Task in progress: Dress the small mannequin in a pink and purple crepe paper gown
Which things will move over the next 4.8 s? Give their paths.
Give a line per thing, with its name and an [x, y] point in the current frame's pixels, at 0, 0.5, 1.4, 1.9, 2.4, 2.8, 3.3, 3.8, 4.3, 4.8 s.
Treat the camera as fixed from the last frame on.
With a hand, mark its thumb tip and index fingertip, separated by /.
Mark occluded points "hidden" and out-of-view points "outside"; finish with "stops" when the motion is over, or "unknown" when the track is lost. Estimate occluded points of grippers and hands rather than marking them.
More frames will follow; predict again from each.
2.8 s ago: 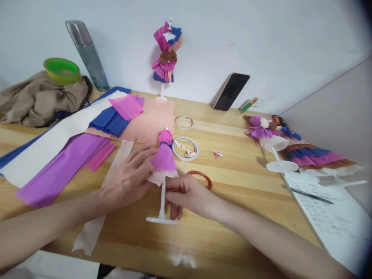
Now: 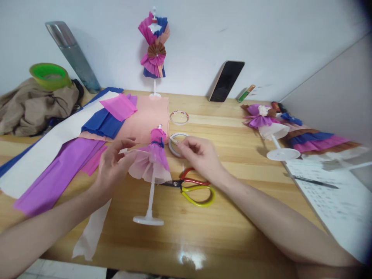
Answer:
small mannequin in pink and purple paper gown with blue sash: [154, 161] [148, 166] stops
white double-sided tape roll: [179, 144] [179, 144] [179, 144] [179, 144] [179, 144] [183, 147] [194, 141] [187, 139] stops
wad of tape backing scraps: [175, 143] [184, 146] [179, 163] [239, 118] [213, 159] [221, 153] [232, 144] [226, 163] hidden hidden
left hand: [136, 150]/[135, 147] [142, 128]/[149, 121] [165, 122]/[170, 120] [172, 128]/[175, 126] [170, 129]/[174, 127] [181, 143]/[182, 145] [180, 149]/[181, 151] [178, 145]/[181, 148] [184, 147]/[188, 151] [186, 150]/[188, 152]
right hand: [179, 145]/[183, 155] [196, 150]/[185, 148] [187, 164]/[186, 172] [236, 121]/[235, 116] [209, 153]/[212, 156] [210, 149]/[211, 149] [228, 133]/[223, 132] [211, 146]/[212, 153] [201, 158]/[200, 166] [200, 163]/[204, 174]

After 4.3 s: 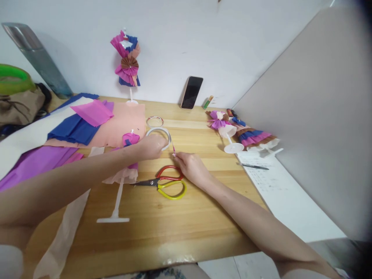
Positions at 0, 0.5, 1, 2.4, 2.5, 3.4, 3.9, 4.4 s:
small pink piece of tape: [174, 149] [172, 153] [185, 151] [158, 149] stops
left hand: [159, 148]/[163, 152] [161, 152]/[164, 153] [156, 148]/[155, 151] [154, 154]/[154, 156] [156, 154]/[154, 157] [162, 148]/[159, 154] [152, 150]/[150, 153] [151, 150]/[149, 154]
right hand: [174, 157]/[174, 164] [172, 161]/[177, 170] [191, 158]/[199, 166] [165, 151]/[165, 155] [164, 151]/[165, 155] [166, 149]/[169, 154] [182, 133]/[186, 138] [187, 134]/[192, 140]

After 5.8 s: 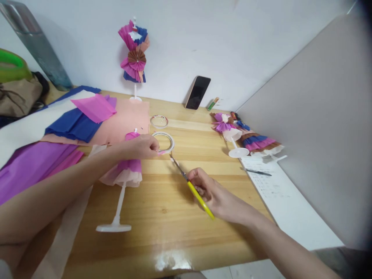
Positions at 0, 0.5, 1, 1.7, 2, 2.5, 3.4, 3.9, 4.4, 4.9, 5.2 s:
small mannequin in pink and purple paper gown with blue sash: [127, 168] [127, 168] [127, 168] [127, 168] [127, 168] [127, 168] [116, 167] [119, 167] [123, 165] [126, 163] [126, 163]
scissors with red and yellow handles: [190, 184] [183, 174] [180, 172] [186, 187] [179, 192] [181, 198] stops
wad of tape backing scraps: hidden [196, 212] [196, 212] [195, 213] [195, 215] [194, 220] stops
small pink piece of tape: [162, 153] [163, 150] [163, 148] [163, 146] [164, 147] [170, 159] [94, 162] hidden hidden hidden hidden
right hand: [191, 199]/[190, 184] [192, 173]/[179, 174] [185, 164]/[175, 172] [181, 191]/[184, 188] [189, 206]/[174, 191] [179, 154]/[183, 162] [125, 171]/[123, 163] [124, 153]/[136, 161] [127, 150]/[139, 158] stops

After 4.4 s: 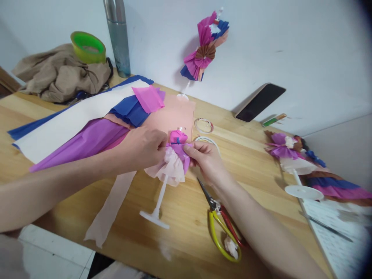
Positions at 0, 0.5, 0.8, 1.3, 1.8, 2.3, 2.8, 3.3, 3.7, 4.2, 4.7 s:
left hand: [160, 147]/[156, 154] [165, 151]/[161, 156] [166, 148]/[162, 153] [163, 145]/[161, 150] [164, 149]/[156, 155] [164, 150]/[160, 156] [162, 145]/[159, 149] [159, 144]/[156, 150] [161, 149]/[158, 156] [163, 150]/[159, 158] [162, 159]/[160, 165]

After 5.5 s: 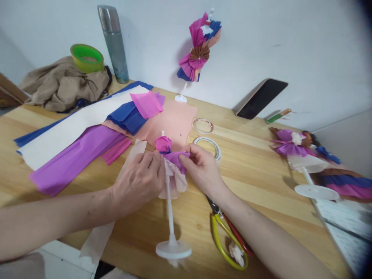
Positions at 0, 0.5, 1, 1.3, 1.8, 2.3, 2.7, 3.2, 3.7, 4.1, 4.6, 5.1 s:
small mannequin in pink and purple paper gown with blue sash: [170, 169] [172, 169] [174, 172] [172, 167] [168, 172] [165, 176] [162, 177] [160, 177] [160, 177] [163, 177] stops
left hand: [161, 167]/[163, 160] [163, 165]/[168, 156] [165, 169]/[178, 156] [162, 175]/[181, 165] [149, 168]/[165, 159] [143, 178]/[132, 189] [152, 170]/[138, 177] [154, 164]/[144, 174] [154, 159]/[154, 178] [167, 204]/[160, 177] [165, 207]/[163, 175] [157, 186]/[162, 182]
right hand: [179, 157]/[182, 160] [179, 157]/[181, 161] [180, 157]/[181, 160] [181, 157]/[183, 161] [180, 157]/[182, 162] [175, 162]/[176, 164] [173, 165]/[170, 170] [172, 168]/[170, 173] [172, 167]/[169, 172] [172, 166]/[169, 169] stops

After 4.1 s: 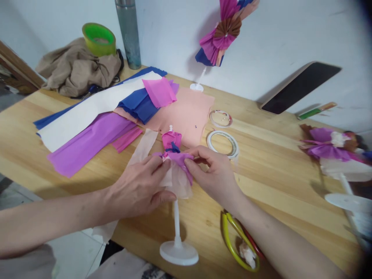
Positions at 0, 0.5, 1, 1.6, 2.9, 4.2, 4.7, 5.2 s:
small mannequin in pink and purple paper gown with blue sash: [175, 169] [175, 169] [175, 169] [173, 170] [177, 174] [173, 177] [177, 179] [178, 182]
left hand: [179, 197]/[171, 168] [176, 200]/[175, 167] [169, 178]/[174, 174] [161, 164]/[157, 166] [168, 185]/[175, 182] [167, 186]/[169, 193] unknown
right hand: [185, 158]/[181, 161] [186, 159]/[182, 162] [186, 158]/[184, 162] [186, 159]/[185, 162] [184, 160]/[180, 164] [171, 197]/[181, 196] [174, 212]/[182, 214] [189, 197]/[190, 206]

